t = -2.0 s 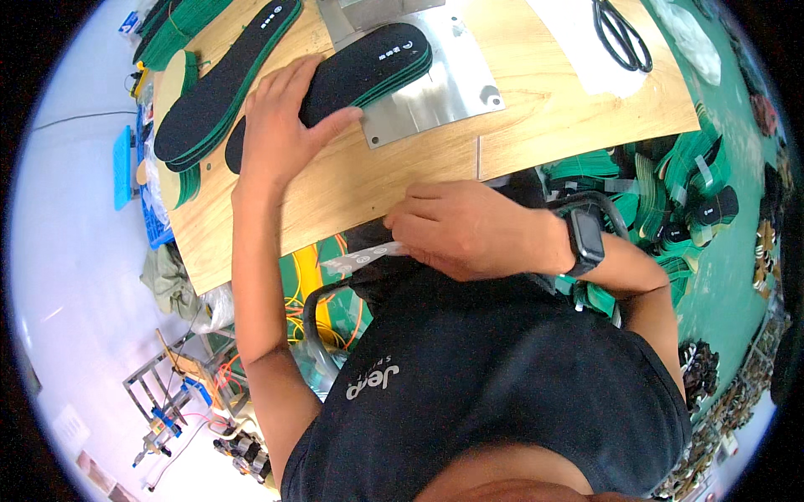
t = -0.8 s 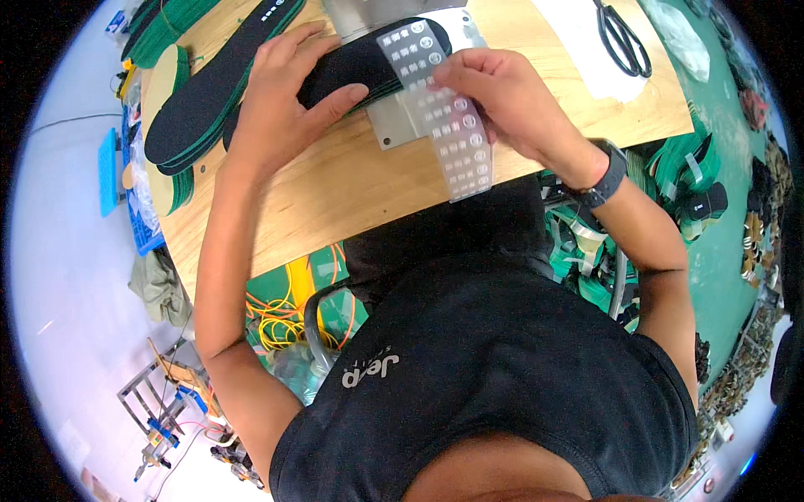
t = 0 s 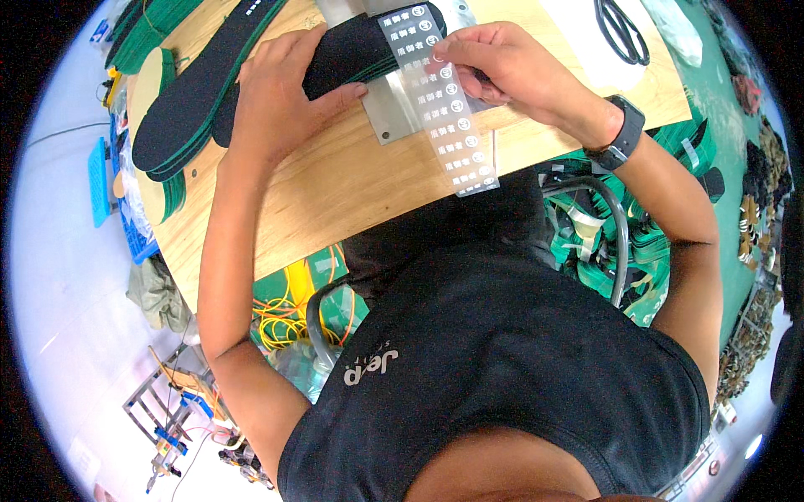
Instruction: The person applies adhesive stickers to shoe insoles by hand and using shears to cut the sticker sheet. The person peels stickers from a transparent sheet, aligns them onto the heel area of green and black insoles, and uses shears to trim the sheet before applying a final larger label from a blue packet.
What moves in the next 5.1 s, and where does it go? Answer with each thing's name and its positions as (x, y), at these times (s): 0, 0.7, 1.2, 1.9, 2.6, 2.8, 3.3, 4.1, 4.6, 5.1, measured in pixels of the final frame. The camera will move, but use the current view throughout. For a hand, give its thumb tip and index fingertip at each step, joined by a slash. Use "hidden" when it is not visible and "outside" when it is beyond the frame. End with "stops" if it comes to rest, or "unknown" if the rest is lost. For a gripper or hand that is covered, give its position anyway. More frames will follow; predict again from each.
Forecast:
right hand: (440, 50)/(433, 71) (440, 46)/(451, 73) (447, 45)/(456, 74) (445, 47)/(459, 77) (445, 53)/(463, 79) (447, 51)/(466, 81) (443, 52)/(462, 80) (448, 52)/(466, 80) stops

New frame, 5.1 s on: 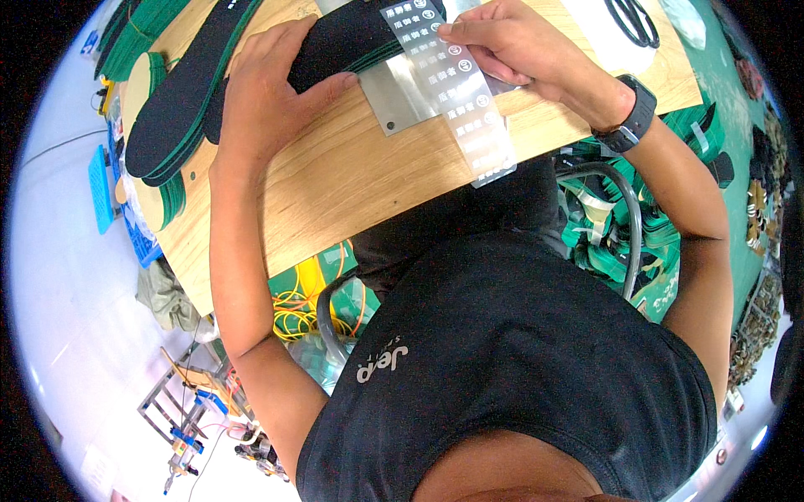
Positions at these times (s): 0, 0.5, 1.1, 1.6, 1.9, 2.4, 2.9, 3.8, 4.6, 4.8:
transparent sticker strip: (455, 89) (455, 89) (455, 89) (455, 88) (456, 90) (454, 90) (449, 88) (468, 127) (448, 91) (454, 90)
stack of black and green insoles: (315, 53) (316, 52) (316, 53) (315, 54) (314, 54) (316, 51) (318, 50) (335, 54) (322, 53) (323, 52)
left hand: (343, 74)/(316, 18) (338, 75)/(316, 16) (337, 73)/(314, 16) (338, 73)/(315, 17) (339, 74)/(316, 17) (342, 73)/(316, 17) (347, 71)/(314, 18) (333, 52)/(316, 23) (276, 21)/(282, 27) (275, 21)/(282, 27)
right hand: (451, 33)/(477, 63) (452, 30)/(481, 64) (451, 29)/(477, 62) (452, 30)/(482, 65) (449, 27)/(475, 63) (448, 28)/(470, 63) (445, 28)/(471, 66) (496, 137)/(501, 154) (448, 26)/(467, 54) (453, 25)/(472, 55)

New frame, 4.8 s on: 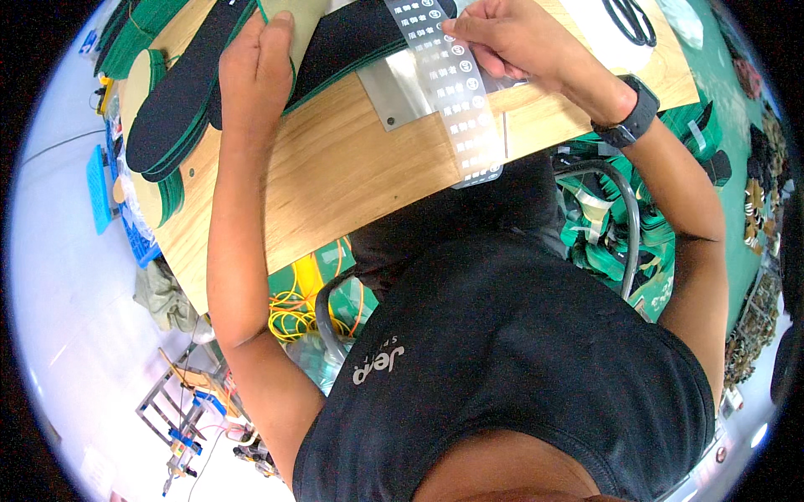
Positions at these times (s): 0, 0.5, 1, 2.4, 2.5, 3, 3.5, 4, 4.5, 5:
transparent sticker strip: (454, 88) (454, 88) (455, 89) (457, 87) (458, 87) (456, 88) (455, 89) (473, 91) (459, 89) (458, 90)
left hand: (277, 18)/(284, 25) (287, 22)/(289, 30) (292, 19)/(290, 34) (247, 39)/(256, 27) (247, 38)/(255, 26) (258, 36)/(266, 30) (279, 37)/(280, 27) (346, 62)/(315, 12) (251, 43)/(252, 36) (254, 37)/(260, 31)
right hand: (453, 24)/(471, 53) (451, 26)/(475, 55) (450, 29)/(476, 58) (454, 27)/(469, 53) (455, 30)/(470, 54) (453, 31)/(478, 58) (449, 32)/(474, 58) (480, 30)/(498, 63) (463, 31)/(481, 58) (457, 34)/(477, 59)

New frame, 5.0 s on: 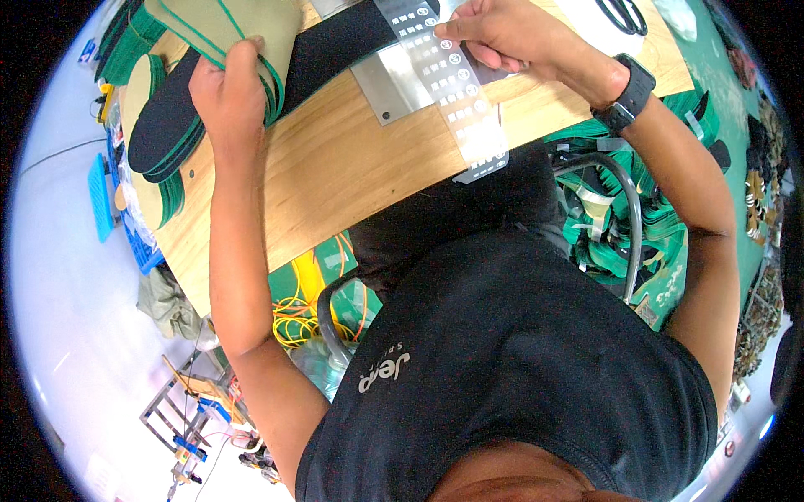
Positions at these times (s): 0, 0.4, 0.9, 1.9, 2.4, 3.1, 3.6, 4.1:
transparent sticker strip: (452, 85) (451, 83) (449, 81) (451, 90) (458, 78) (625, 85) stops
stack of black and green insoles: (314, 55) (314, 55) (315, 52) (320, 56) (303, 65) (303, 66) (318, 122) (373, 173)
stack of black insoles with white logos: (171, 110) (171, 110) (171, 110) (171, 110) (171, 110) (188, 77) (194, 86) (194, 102)
left hand: (250, 38)/(256, 33) (261, 38)/(265, 35) (264, 39)/(264, 40) (273, 40)/(274, 36) (286, 27)/(285, 20) (196, 54)/(179, 58) (201, 59)/(194, 58) (199, 96)/(163, 56)
right hand: (449, 30)/(470, 53) (443, 24)/(457, 44) (444, 24)/(458, 43) (446, 28)/(462, 50) (457, 23)/(463, 42) (451, 69)/(438, 42) (316, 124)/(293, 99) (361, 172)/(316, 136)

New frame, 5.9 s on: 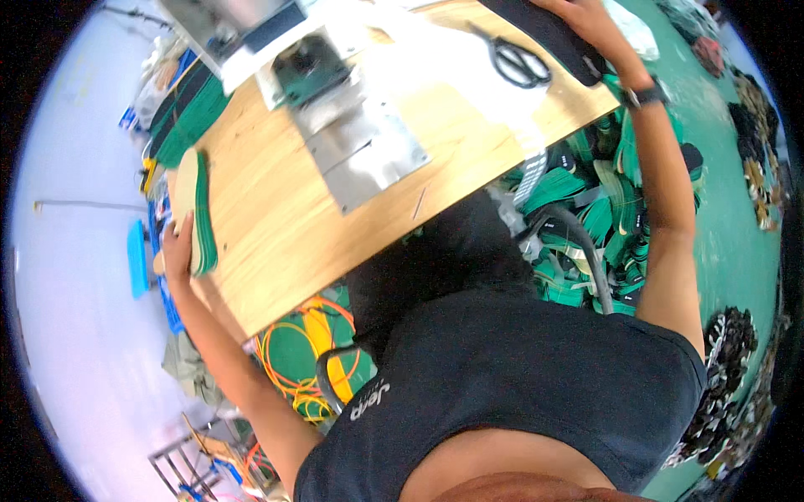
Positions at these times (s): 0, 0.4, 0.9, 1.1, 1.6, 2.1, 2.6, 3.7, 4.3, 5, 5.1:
stack of black insoles with white logos: (546, 28) (503, 14) (522, 31) stops
thick stack of insoles with beige undersides: (192, 213) (198, 214) (216, 203) (260, 210) (287, 199) (334, 224) (266, 261) (319, 199) (326, 206) (332, 199) (330, 199)
yellow rubber band: hidden hidden hidden hidden (352, 312) (359, 285) (366, 257) (400, 135) (402, 114) (426, 125) (429, 128)
left hand: (189, 215)/(174, 222) (194, 209)/(190, 219) (205, 253)/(221, 221) (221, 268)/(250, 223) (253, 249)/(262, 227) (295, 321)/(264, 245) (212, 336)/(231, 277) (297, 243)/(257, 206) (271, 234)/(250, 207) (251, 242)/(256, 206) (279, 257)/(255, 214)
right hand: outside outside (278, 254)/(259, 234) (295, 268)/(282, 250) (388, 342)/(392, 329) (570, 145)/(533, 41) (342, 307)/(313, 273) (384, 200)/(369, 153) (383, 171)/(367, 138) (404, 134)/(393, 113) (403, 146)/(396, 113)

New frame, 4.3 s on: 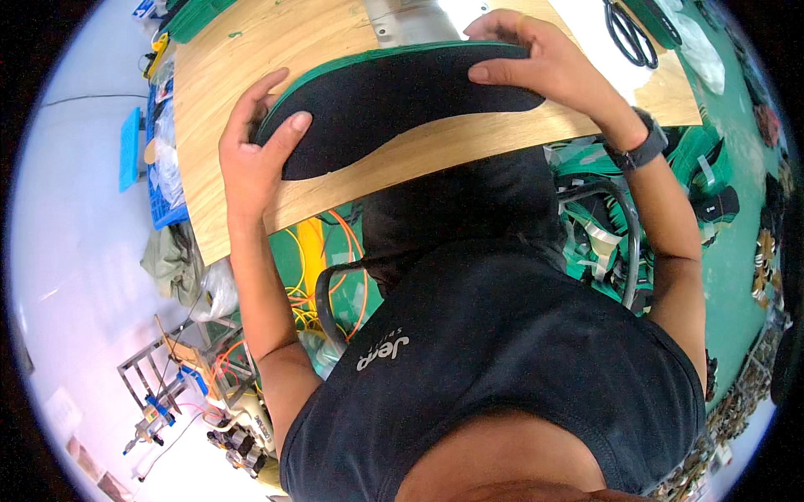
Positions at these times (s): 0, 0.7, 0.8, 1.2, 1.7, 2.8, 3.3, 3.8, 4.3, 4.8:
thick stack of insoles with beige undersides: (392, 95) (403, 90) (401, 89) (399, 89) (395, 89) (356, 43) (363, 47) stops
yellow rubber band: (520, 28) (542, 50) (544, 55) (540, 63) (551, 63) hidden hidden hidden (389, 153) (359, 166)
left hand: (305, 115)/(284, 77) (278, 120)/(289, 80) (311, 145)/(286, 89) (323, 161)/(285, 97) (328, 168)/(270, 94) (302, 102)/(256, 44) (239, 127)/(222, 95) (186, 235)/(191, 229) (217, 184)/(218, 176) (199, 95)/(193, 78)
right hand: (476, 78)/(463, 36) (520, 49)/(501, 22) (512, 60)/(505, 24) (495, 97)/(500, 24) (505, 105)/(500, 30) (471, 29)/outside (543, 5)/outside outside (377, 212)/(351, 165) (359, 237)/(318, 193)

